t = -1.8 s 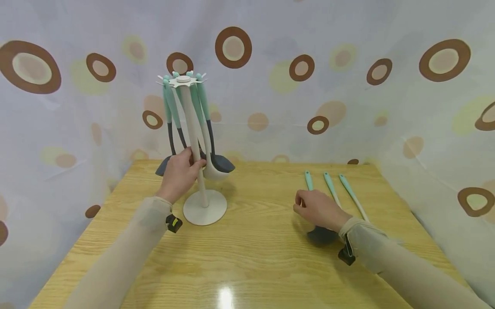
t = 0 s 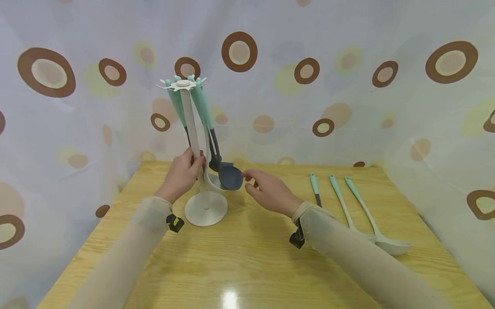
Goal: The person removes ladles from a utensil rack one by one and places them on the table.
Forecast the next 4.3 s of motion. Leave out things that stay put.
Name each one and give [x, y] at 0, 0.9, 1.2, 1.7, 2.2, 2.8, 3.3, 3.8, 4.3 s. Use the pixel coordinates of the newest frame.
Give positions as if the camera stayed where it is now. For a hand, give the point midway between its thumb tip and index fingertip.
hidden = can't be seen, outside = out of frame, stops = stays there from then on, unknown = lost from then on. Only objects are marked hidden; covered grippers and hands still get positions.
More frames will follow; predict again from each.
dark ladle with mint handle: [214, 138] [214, 138] [213, 138] [216, 138] [226, 139] [254, 147] [274, 164] [282, 181] [284, 193]
right hand: [250, 179] [224, 159] [222, 161] [226, 161] [231, 161] [256, 168] [276, 181] [284, 193] [290, 203]

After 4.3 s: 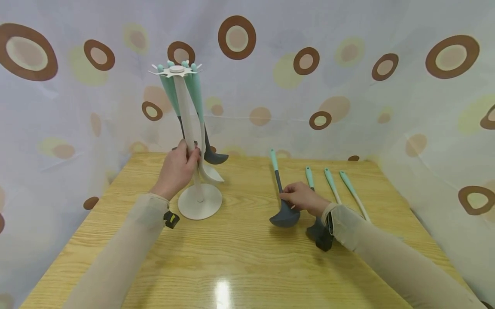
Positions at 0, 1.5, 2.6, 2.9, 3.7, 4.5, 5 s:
dark ladle with mint handle: [280, 187] [292, 197] stops
dark ladle with mint handle: hidden hidden hidden hidden hidden [191, 124] [203, 122]
right hand: [285, 197] [296, 208] [300, 209] [301, 209] [289, 202] [279, 202] [273, 203]

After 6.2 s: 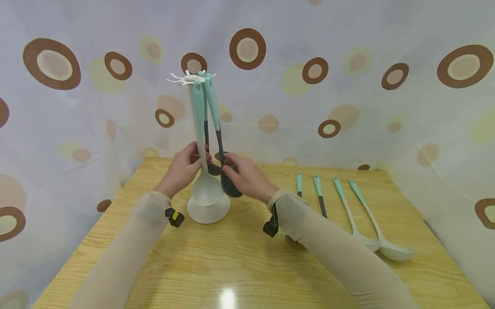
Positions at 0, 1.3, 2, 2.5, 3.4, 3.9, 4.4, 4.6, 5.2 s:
dark ladle with mint handle: [219, 138] [250, 152] [272, 172] [270, 184] [273, 197] stops
right hand: [227, 161] [249, 172] [272, 186] [274, 197] [279, 205] [280, 209] [282, 218] stops

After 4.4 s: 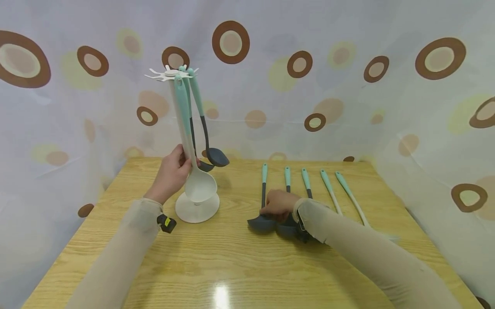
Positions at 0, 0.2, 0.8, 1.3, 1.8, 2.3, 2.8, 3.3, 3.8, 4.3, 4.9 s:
dark ladle with mint handle: [204, 126] [204, 126] [204, 126] [204, 126] [204, 126] [202, 127] [205, 132] [200, 141] [199, 145] [199, 147] [207, 147]
dark ladle with mint handle: [193, 129] [193, 129] [193, 129] [193, 129] [193, 129] [192, 130] [192, 131] [198, 137] hidden hidden [183, 132]
right hand: [272, 213] [272, 214] [272, 216] [272, 211] [261, 205] [255, 203] [251, 199] [234, 181] [211, 169] [208, 169] [213, 171]

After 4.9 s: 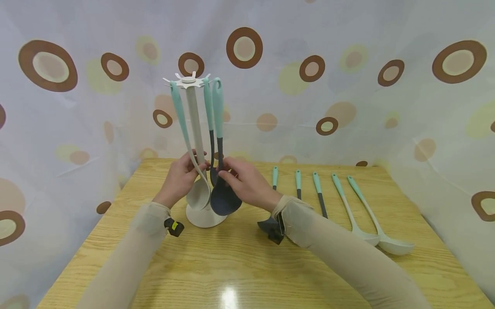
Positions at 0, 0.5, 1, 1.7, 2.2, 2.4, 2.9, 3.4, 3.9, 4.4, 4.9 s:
white utensil rack: [199, 148] [199, 148] [198, 147] [189, 147] stops
dark ladle with mint handle: [220, 149] [249, 152] [260, 154] [248, 166] [248, 176] [246, 178] [248, 184] [252, 190] [255, 193] stops
left hand: [214, 159] [214, 160] [213, 158] [205, 156] stops
right hand: [226, 172] [249, 175] [259, 173] [251, 182] [252, 190] [252, 192] [253, 196] [256, 200] [259, 203] [261, 203] [262, 209]

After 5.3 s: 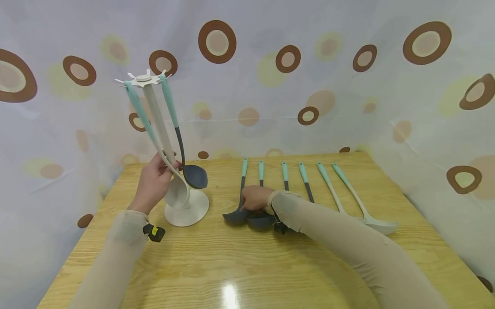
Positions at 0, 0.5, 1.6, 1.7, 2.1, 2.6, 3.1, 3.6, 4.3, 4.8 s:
dark ladle with mint handle: [179, 136] [179, 136] [179, 136] [179, 136] [179, 136] [180, 136] [178, 137] [183, 134] [208, 137] [236, 143]
right hand: [252, 209] [251, 211] [217, 181] [214, 177] [200, 165] [191, 154] [189, 160] [192, 157] [213, 161] [238, 166]

